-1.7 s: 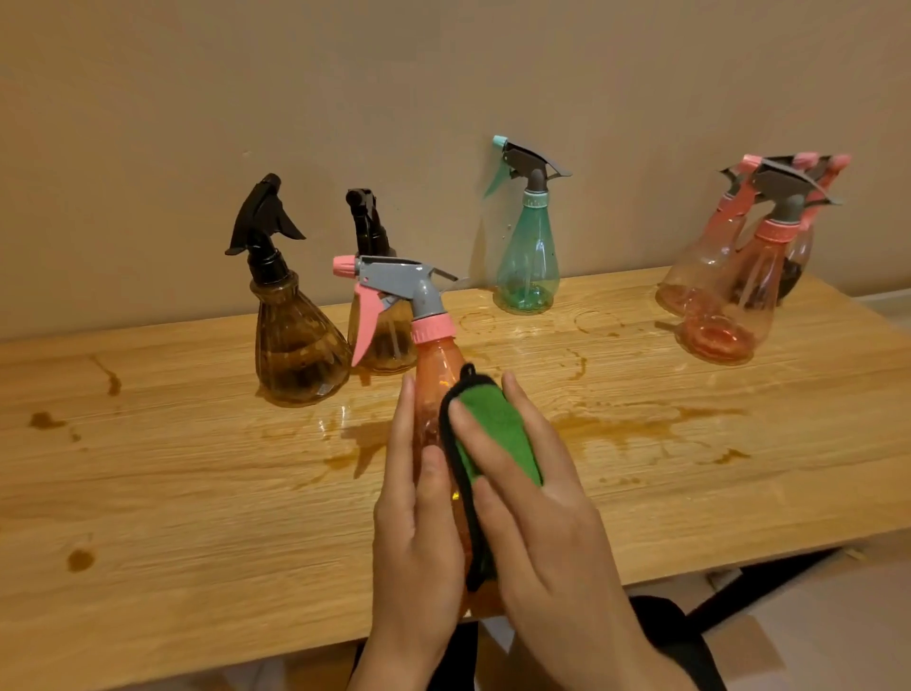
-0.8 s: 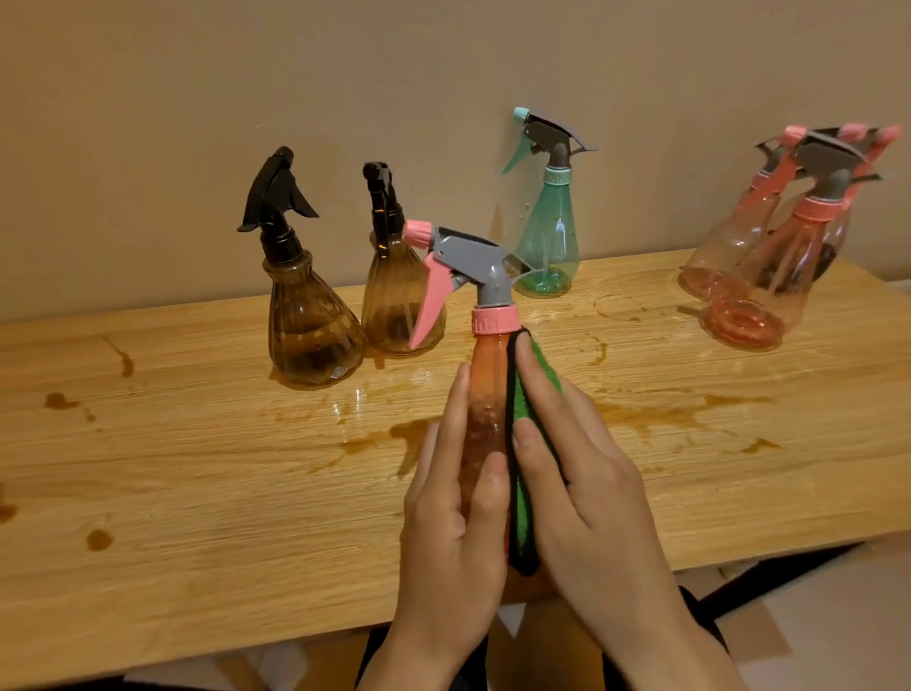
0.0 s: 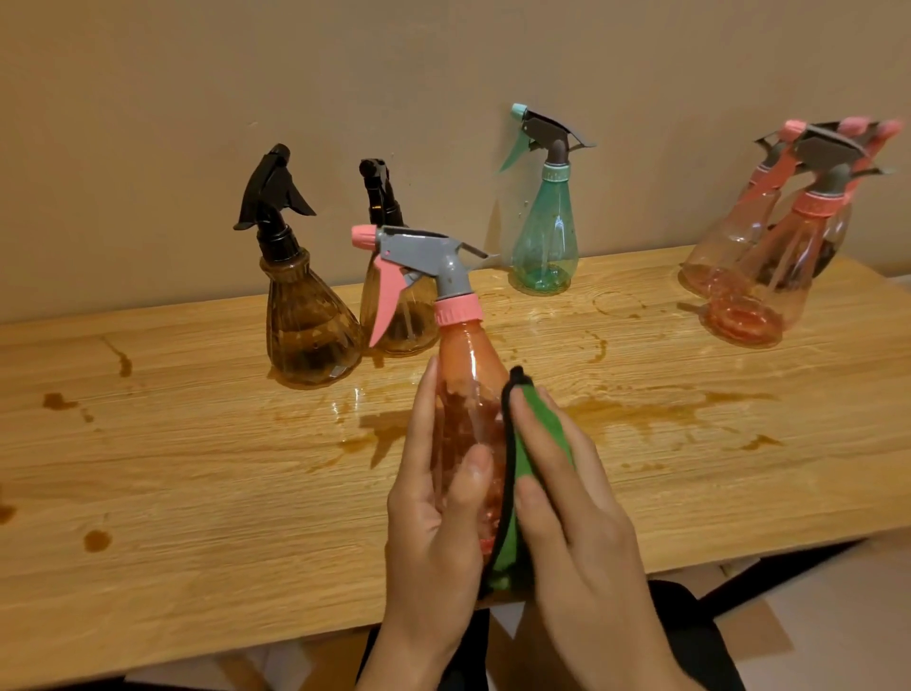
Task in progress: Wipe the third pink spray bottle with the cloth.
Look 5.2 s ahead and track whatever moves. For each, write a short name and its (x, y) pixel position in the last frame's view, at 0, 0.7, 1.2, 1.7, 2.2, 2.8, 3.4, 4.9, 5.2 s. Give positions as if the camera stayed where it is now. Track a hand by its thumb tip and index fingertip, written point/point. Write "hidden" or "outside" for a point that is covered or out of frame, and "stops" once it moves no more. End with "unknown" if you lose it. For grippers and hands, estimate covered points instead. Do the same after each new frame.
pink spray bottle: (468, 385) (492, 393) (482, 388) (489, 389) (479, 393) (468, 385) (493, 392) (489, 395) (508, 405)
green cloth with black trim: (528, 476) (537, 459) (533, 455) (539, 460) (532, 459) (533, 484) (541, 473) (534, 461) (551, 466)
left hand: (497, 450)/(454, 353) (511, 455)/(477, 357) (504, 447)/(470, 349) (510, 452)/(472, 350) (501, 454)/(470, 351) (474, 446)/(446, 351) (510, 454)/(471, 354) (508, 452)/(485, 364) (515, 458)/(501, 367)
right hand: (517, 467)/(503, 388) (520, 429)/(532, 333) (516, 456)/(499, 372) (520, 453)/(514, 363) (509, 466)/(492, 384) (508, 507)/(482, 422) (534, 447)/(527, 366) (528, 441)/(512, 362) (543, 427)/(541, 348)

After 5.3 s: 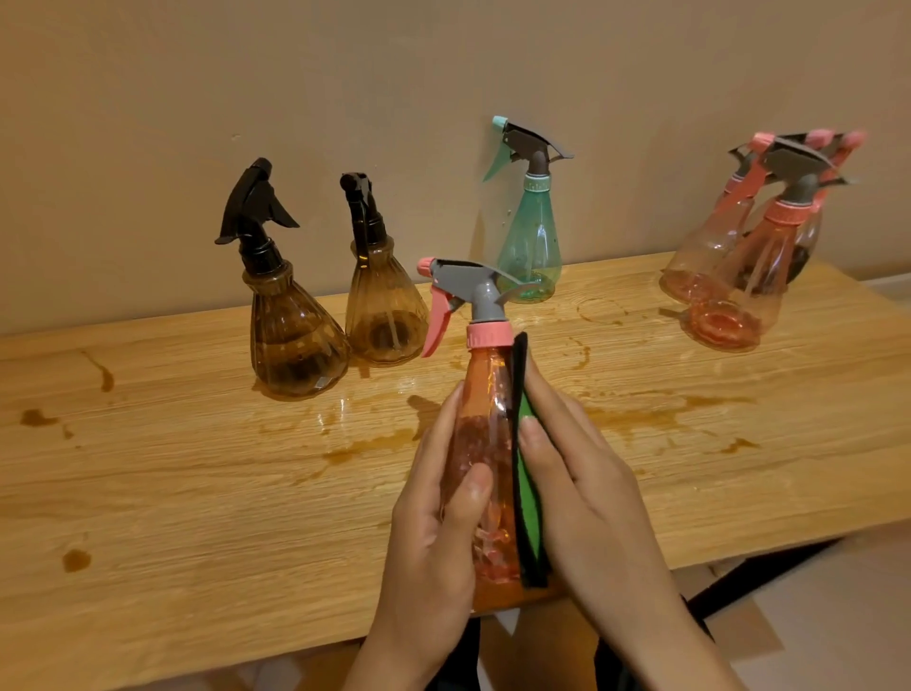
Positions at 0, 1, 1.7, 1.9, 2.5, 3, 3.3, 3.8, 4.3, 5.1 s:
pink spray bottle: (487, 412) (498, 420) (466, 412) (451, 406) (471, 409) (464, 406) (439, 401) (472, 403) (466, 401) (476, 404)
green cloth with black trim: (528, 462) (537, 480) (515, 476) (508, 478) (520, 470) (515, 466) (506, 500) (519, 457) (516, 485) (514, 456)
left hand: (499, 470)/(484, 378) (502, 477)/(487, 383) (502, 476)/(460, 382) (484, 464)/(455, 381) (496, 479)/(465, 388) (488, 470)/(458, 380) (465, 468)/(419, 429) (503, 471)/(474, 401) (471, 460)/(457, 399) (479, 465)/(474, 404)
right hand: (521, 417)/(515, 342) (534, 431)/(537, 357) (513, 462)/(494, 382) (501, 481)/(482, 398) (503, 435)/(503, 351) (502, 428)/(492, 350) (504, 487)/(485, 410) (506, 438)/(498, 358) (508, 477)/(497, 399) (509, 414)/(505, 335)

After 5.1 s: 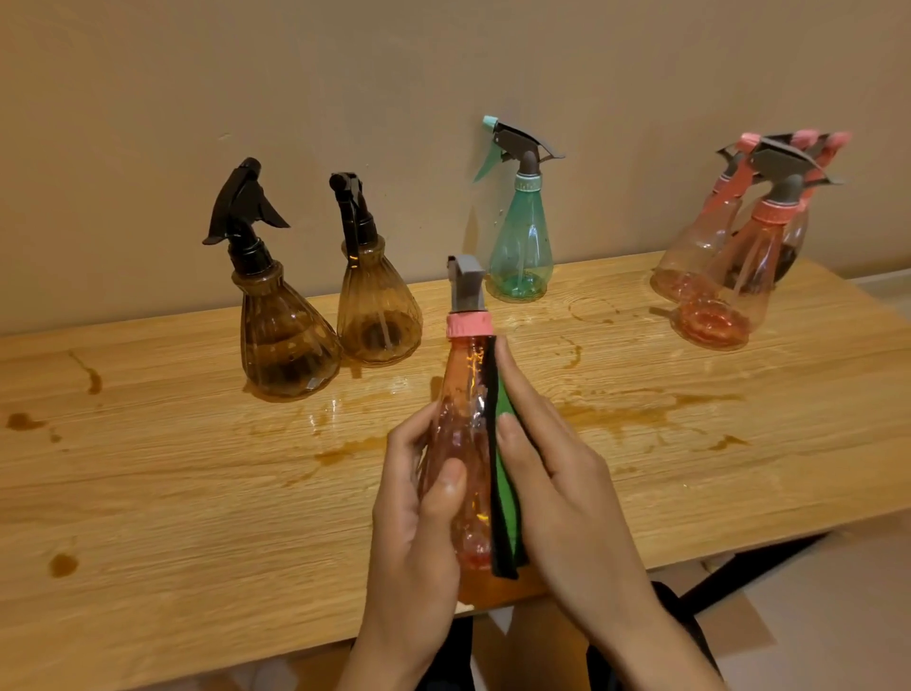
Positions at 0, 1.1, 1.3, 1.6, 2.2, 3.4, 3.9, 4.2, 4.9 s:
green cloth with black trim: (505, 456) (500, 451) (499, 497) (499, 469) (508, 471) (489, 442) (492, 477) (490, 463) (495, 463)
left hand: (470, 465)/(465, 404) (466, 460)/(467, 400) (443, 444)/(450, 399) (493, 468)/(452, 396) (479, 462)/(449, 380) (455, 454)/(448, 383) (446, 456)/(443, 385) (447, 455)/(448, 383) (449, 446)/(450, 386)
right hand: (500, 414)/(495, 336) (480, 446)/(447, 378) (474, 534)/(441, 459) (493, 458)/(493, 374) (499, 471)/(495, 391) (475, 416)/(481, 328) (497, 447)/(493, 372) (466, 478)/(439, 399) (479, 481)/(456, 399)

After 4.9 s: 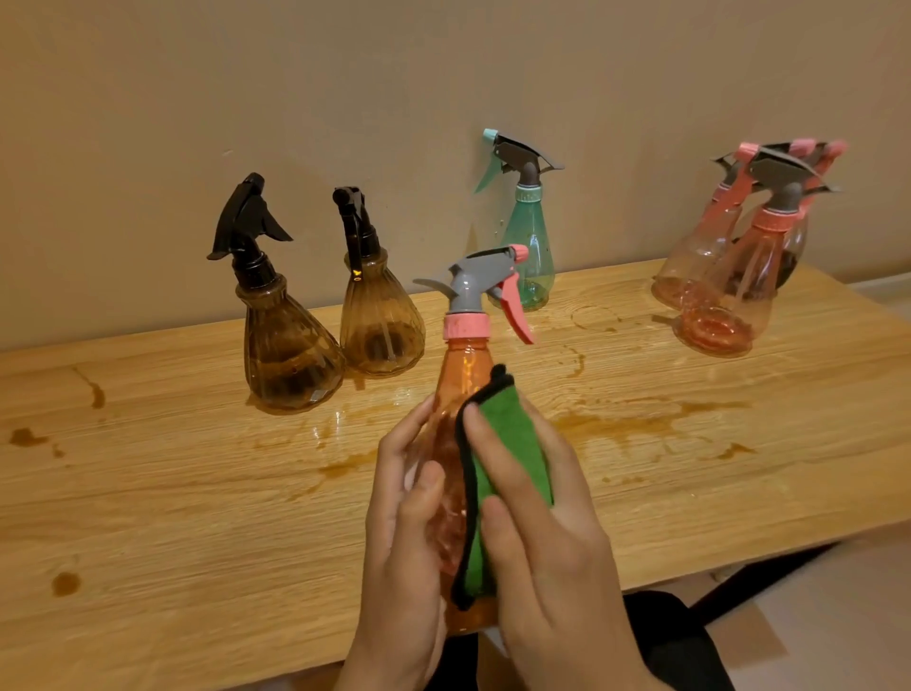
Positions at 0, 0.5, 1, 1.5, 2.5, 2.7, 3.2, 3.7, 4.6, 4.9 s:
green cloth with black trim: (501, 474) (500, 467) (499, 484) (500, 472) (499, 467) (490, 471) (504, 474) (499, 468) (501, 517) (502, 465)
left hand: (454, 458)/(454, 397) (470, 470)/(447, 394) (499, 498)/(438, 395) (442, 447)/(454, 388) (478, 462)/(460, 389) (460, 436)/(453, 387) (484, 465)/(475, 393) (480, 461)/(471, 391) (448, 458)/(448, 399) (471, 452)/(469, 399)
right hand: (485, 492)/(460, 410) (495, 425)/(496, 345) (502, 469)/(504, 383) (475, 495)/(478, 407) (499, 437)/(500, 353) (476, 483)/(449, 404) (496, 438)/(502, 354) (503, 423)/(501, 342) (491, 537)/(476, 446) (495, 444)/(493, 371)

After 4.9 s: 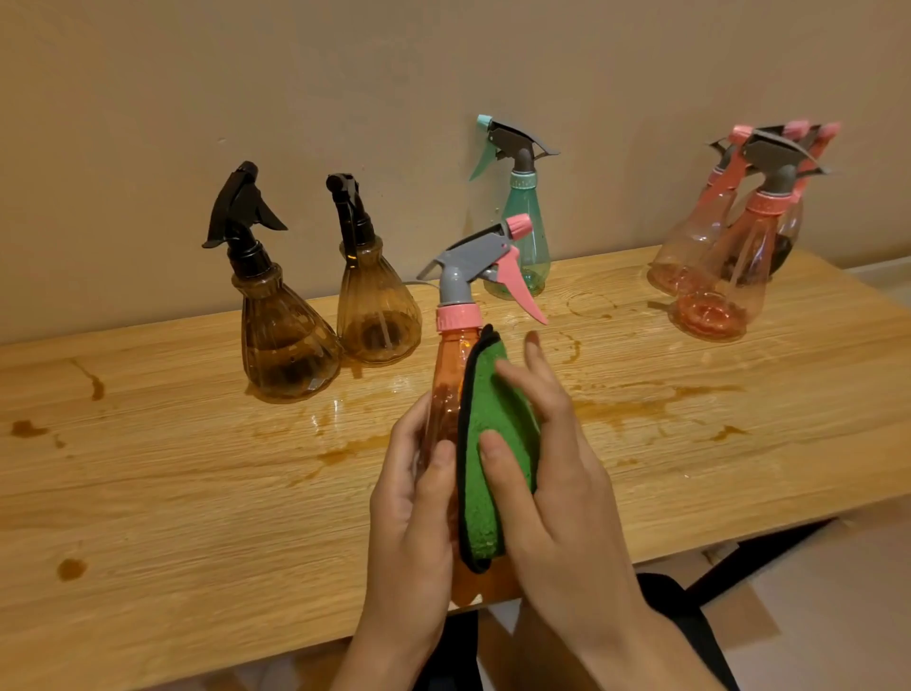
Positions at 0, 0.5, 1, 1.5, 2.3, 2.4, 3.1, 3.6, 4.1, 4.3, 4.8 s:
pink spray bottle: (455, 392) (455, 391) (460, 385) (466, 390) (460, 389) (463, 390) (467, 394) (449, 388) (435, 385) (472, 393) (461, 390)
green cloth with black trim: (497, 446) (496, 453) (523, 452) (512, 455) (510, 490) (505, 483) (509, 453) (494, 474) (505, 490) (515, 466) (508, 471)
left hand: (466, 433)/(464, 383) (474, 438)/(454, 384) (497, 452)/(445, 366) (495, 459)/(452, 362) (480, 449)/(435, 363) (482, 462)/(446, 367) (485, 461)/(456, 367) (471, 444)/(432, 362) (444, 433)/(414, 361) (488, 464)/(458, 369) (478, 442)/(442, 365)
right hand: (490, 426)/(487, 353) (494, 410)/(483, 339) (527, 456)/(518, 374) (501, 435)/(506, 360) (493, 527)/(471, 443) (499, 488)/(494, 411) (505, 410)/(482, 363) (498, 461)/(489, 384) (487, 514)/(469, 430) (512, 426)/(514, 359) (494, 471)/(470, 398)

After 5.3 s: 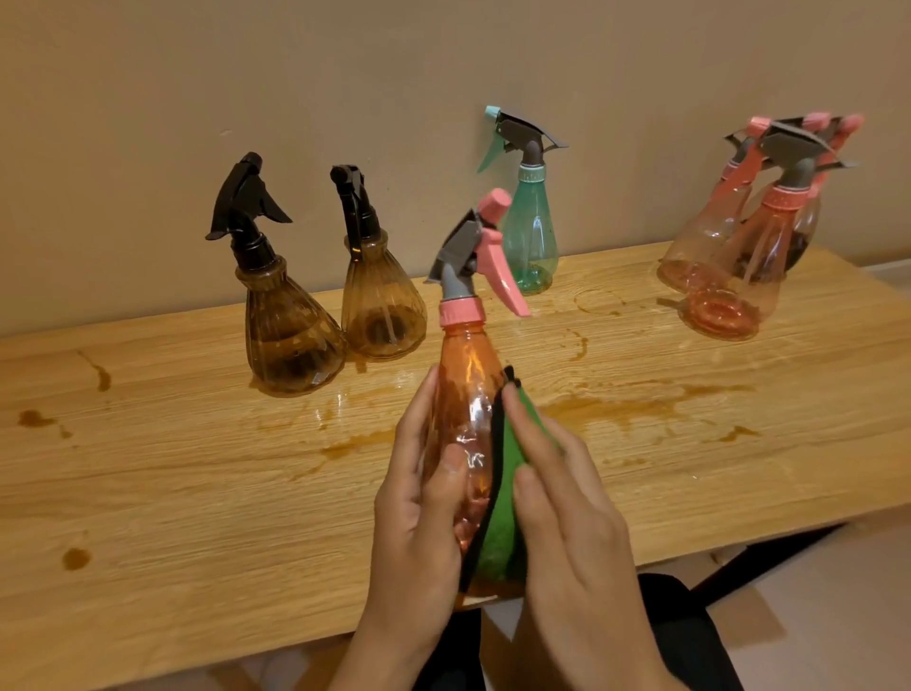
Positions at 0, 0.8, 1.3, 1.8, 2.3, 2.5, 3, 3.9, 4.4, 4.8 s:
pink spray bottle: (468, 386) (474, 384) (474, 391) (496, 401) (468, 394) (468, 395) (475, 396) (474, 390) (475, 392) (453, 385)
green cloth with black trim: (510, 483) (531, 476) (512, 459) (523, 464) (498, 464) (499, 455) (506, 455) (503, 458) (504, 461) (510, 493)
left hand: (477, 445)/(454, 362) (506, 467)/(446, 362) (496, 462)/(463, 367) (506, 465)/(486, 372) (488, 458)/(462, 367) (491, 453)/(462, 367) (493, 463)/(471, 370) (483, 462)/(468, 370) (490, 463)/(470, 368) (469, 437)/(440, 369)
right hand: (513, 464)/(497, 389) (522, 481)/(522, 402) (509, 425)/(512, 339) (532, 442)/(531, 356) (502, 425)/(495, 348) (499, 417)/(488, 334) (508, 404)/(508, 317) (500, 437)/(503, 352) (510, 428)/(509, 350) (501, 513)/(481, 422)

